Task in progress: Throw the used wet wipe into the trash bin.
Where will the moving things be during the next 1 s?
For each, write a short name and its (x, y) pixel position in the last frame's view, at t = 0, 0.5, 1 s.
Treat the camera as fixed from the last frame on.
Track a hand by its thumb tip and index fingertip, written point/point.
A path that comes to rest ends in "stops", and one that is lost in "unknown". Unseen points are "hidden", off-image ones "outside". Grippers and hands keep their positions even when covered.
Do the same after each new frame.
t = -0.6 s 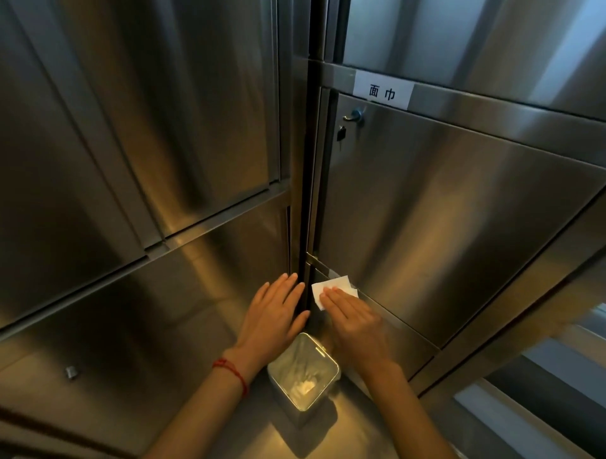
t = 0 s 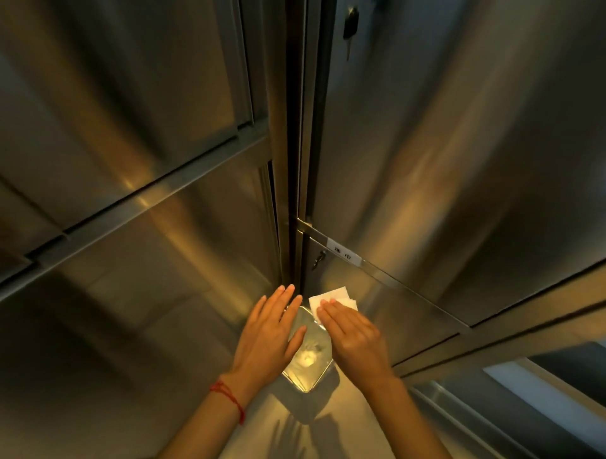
white wet wipe: (331, 300) (326, 315) (317, 317)
left hand: (301, 336)/(296, 301) (301, 341)/(297, 313) (302, 323)/(294, 317)
right hand: (319, 349)/(320, 313) (316, 362)/(316, 326) (310, 360)/(309, 327)

